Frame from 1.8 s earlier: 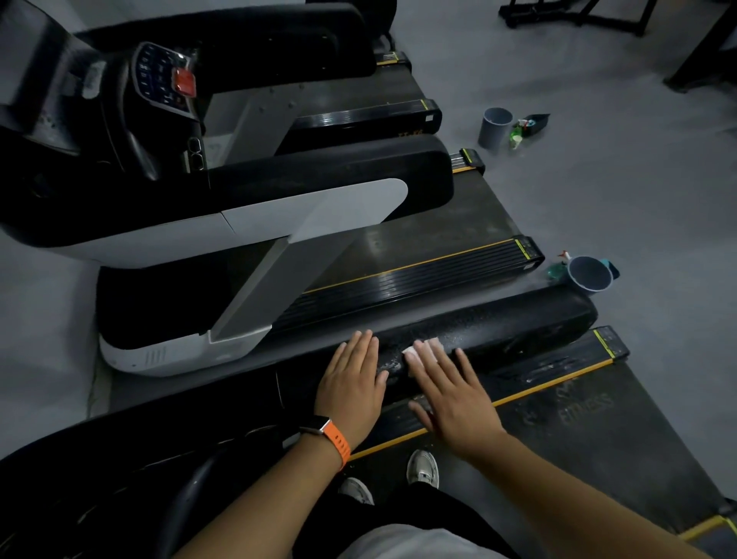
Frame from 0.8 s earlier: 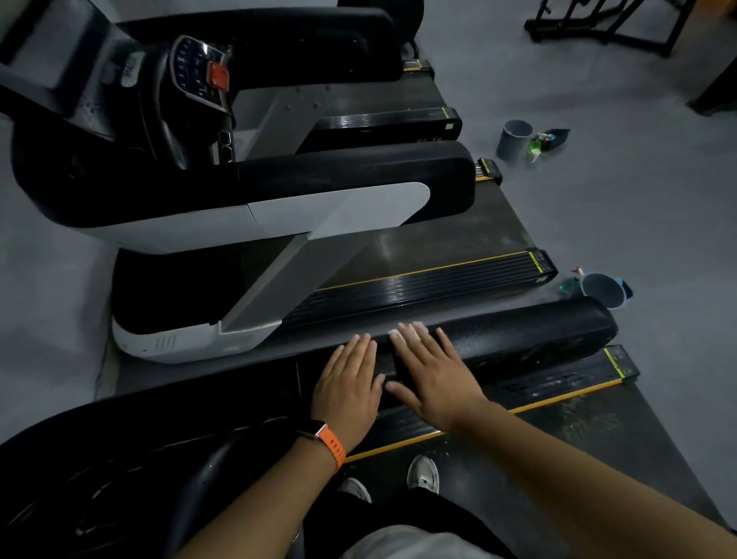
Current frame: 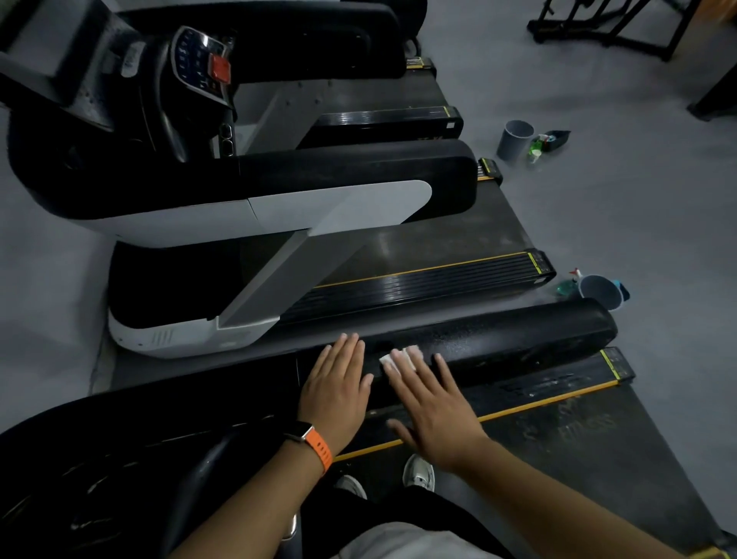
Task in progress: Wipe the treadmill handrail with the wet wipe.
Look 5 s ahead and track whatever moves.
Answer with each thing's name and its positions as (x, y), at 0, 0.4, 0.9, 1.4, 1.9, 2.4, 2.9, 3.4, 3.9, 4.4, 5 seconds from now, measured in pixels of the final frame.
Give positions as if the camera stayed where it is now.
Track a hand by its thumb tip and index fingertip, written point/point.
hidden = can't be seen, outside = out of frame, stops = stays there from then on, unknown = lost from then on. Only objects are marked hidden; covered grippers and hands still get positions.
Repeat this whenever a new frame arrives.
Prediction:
white wet wipe: (398, 357) (405, 332) (386, 339) (389, 355) (377, 339) (363, 339) (368, 363) (360, 359) (322, 354) (304, 350) (331, 370)
left hand: (366, 374)/(356, 344) (359, 374)/(349, 345) (358, 374)/(349, 346) (353, 375)/(344, 346) (340, 377)/(331, 346) (329, 377)/(321, 347) (328, 379)/(320, 348) (299, 385)/(293, 352) stops
right hand: (392, 418)/(395, 362) (384, 378)/(394, 332) (374, 390)/(378, 339) (376, 414)/(381, 358) (362, 391)/(369, 339) (350, 391)/(357, 338) (374, 419)/(366, 368) (364, 418)/(359, 360) (320, 411)/(319, 354) (293, 409)/(298, 353) (331, 433)/(325, 376)

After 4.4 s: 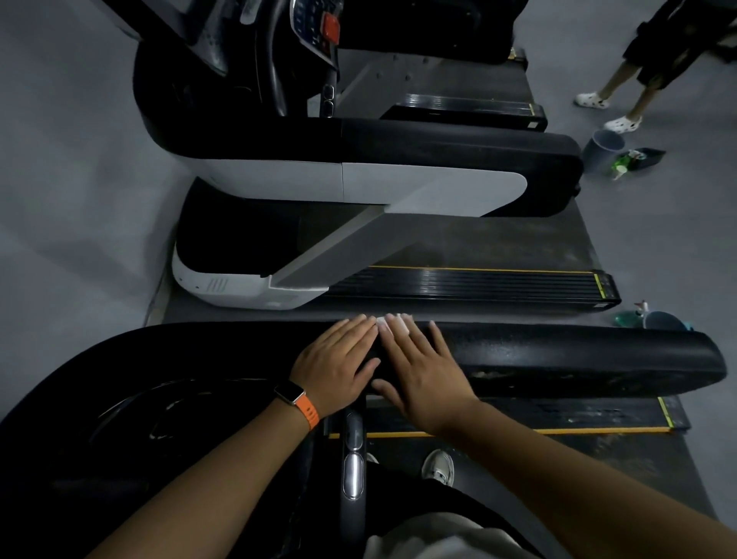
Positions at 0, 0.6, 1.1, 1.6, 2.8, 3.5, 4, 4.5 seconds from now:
white wet wipe: (393, 322) (411, 348) (405, 323) (427, 336) (458, 346) (437, 319) (469, 335) (473, 344)
left hand: (373, 355)/(371, 323) (374, 356)/(372, 324) (374, 357)/(371, 324) (386, 357)/(389, 323) (410, 357)/(416, 327) stops
right hand: (376, 377)/(384, 323) (402, 409)/(405, 352) (391, 376)/(400, 323) (420, 392)/(426, 337) (458, 405)/(459, 349) (424, 359)/(431, 311) (453, 387)/(467, 335) (454, 402)/(469, 347)

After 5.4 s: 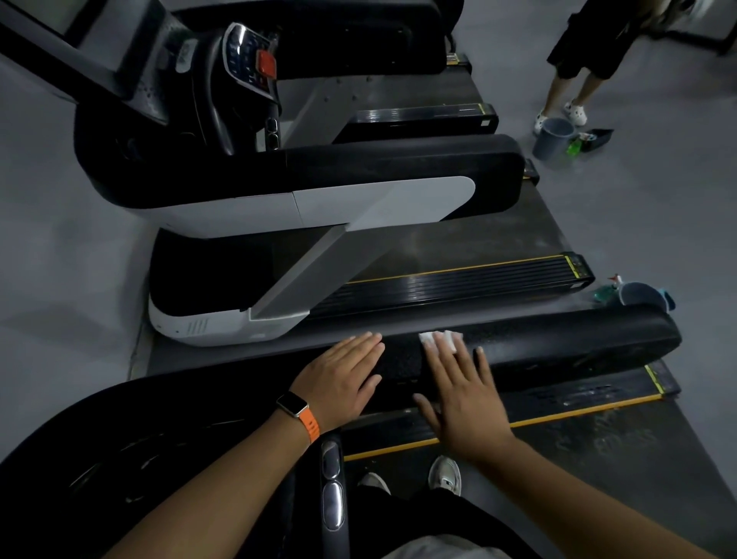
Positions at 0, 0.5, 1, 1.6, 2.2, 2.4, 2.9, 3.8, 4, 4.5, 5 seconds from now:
white wet wipe: (441, 340) (430, 327) (470, 335) (453, 353) (484, 330) (492, 317) (480, 338) (521, 346) (497, 340) (527, 327) (516, 344)
left hand: (375, 375)/(378, 342) (375, 375)/(378, 342) (411, 369)/(413, 341) (416, 368)/(418, 338) (438, 363)/(439, 334) (438, 364)/(439, 335) (438, 363)/(440, 333) (469, 358)/(471, 331) stops
right hand: (418, 392)/(431, 340) (426, 367)/(429, 324) (456, 380)/(468, 334) (456, 411)/(455, 357) (463, 382)/(476, 333) (480, 357)/(487, 318) (461, 390)/(477, 340) (511, 399)/(521, 350) (481, 393)/(496, 343) (510, 371)/(526, 327) (497, 399)/(514, 350)

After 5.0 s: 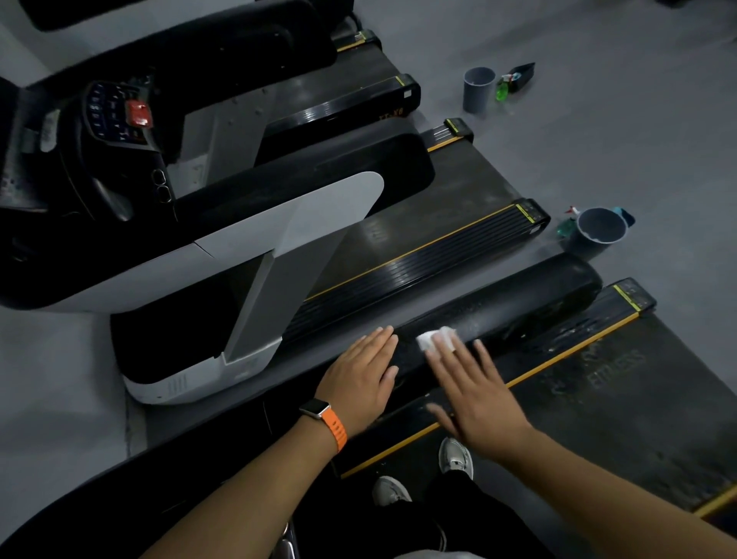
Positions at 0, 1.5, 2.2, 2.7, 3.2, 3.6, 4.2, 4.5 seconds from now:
white wet wipe: (436, 339) (451, 315) (465, 298) (488, 308) (489, 292) (495, 299) (527, 269) (545, 278)
left hand: (393, 366)/(391, 336) (416, 353)/(412, 319) (447, 343)/(432, 317) (444, 341)/(429, 314) (459, 332)/(445, 304) stops
right hand: (431, 400)/(435, 346) (455, 360)/(449, 314) (476, 347)/(464, 299) (497, 367)/(488, 312) (493, 348)/(483, 300) (506, 356)/(495, 304) (517, 313)/(522, 268) (538, 332)/(544, 281)

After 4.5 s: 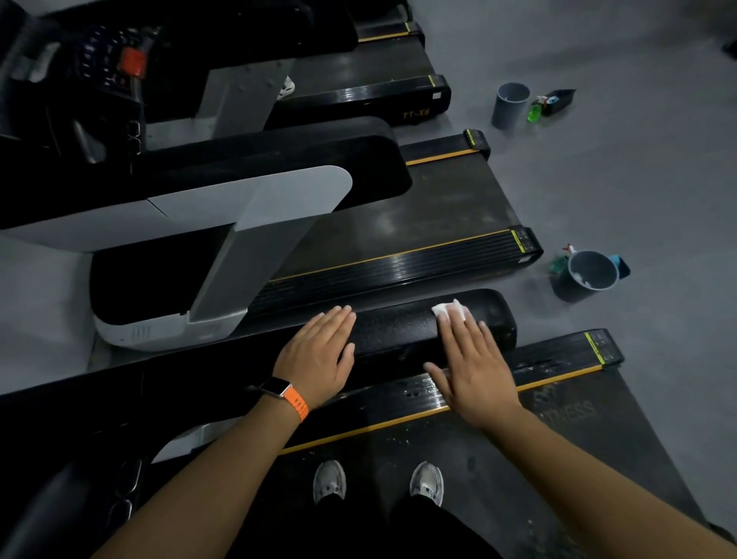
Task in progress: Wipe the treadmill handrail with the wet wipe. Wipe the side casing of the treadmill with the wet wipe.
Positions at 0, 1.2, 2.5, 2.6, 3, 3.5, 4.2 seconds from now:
white wet wipe: (449, 309) (452, 317) (506, 344) (506, 346) (487, 336) (467, 330) (463, 332)
left hand: (349, 344)/(348, 314) (401, 336)/(400, 305) (405, 359)/(401, 328) (415, 375)/(409, 339) (429, 393)/(425, 357) (415, 364)/(402, 354) (414, 363)/(400, 353)
right hand: (428, 360)/(449, 311) (441, 368)/(452, 321) (487, 389)/(507, 341) (488, 394)/(505, 344) (485, 378)/(487, 340) (465, 349)/(464, 334) (469, 334)/(471, 330)

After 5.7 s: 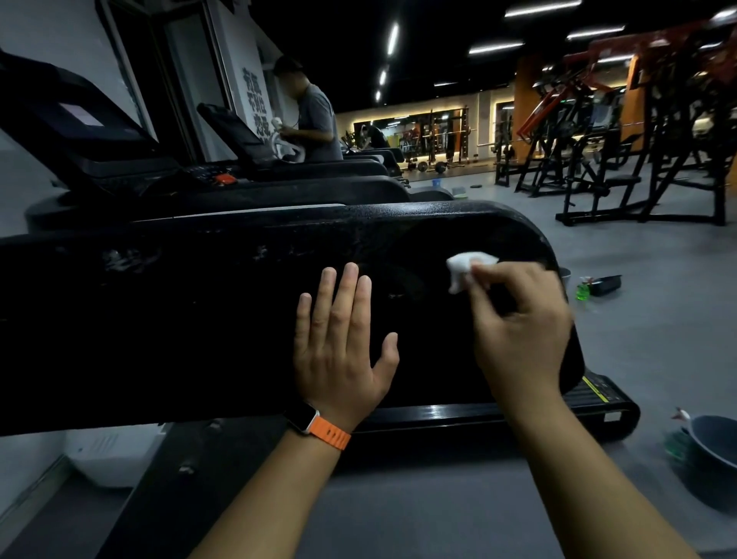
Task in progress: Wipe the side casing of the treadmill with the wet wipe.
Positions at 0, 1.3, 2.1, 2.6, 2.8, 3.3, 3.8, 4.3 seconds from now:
white wet wipe: (469, 269) (492, 217) (499, 285) (524, 269) (526, 236) (539, 278) (501, 305) (444, 339)
right hand: (476, 282)/(475, 279) (500, 225)/(503, 220) (501, 298)/(503, 298) (525, 279)/(528, 279) (530, 247)/(532, 246) (545, 290)/(545, 287) (508, 315)/(508, 311) (460, 345)/(455, 340)

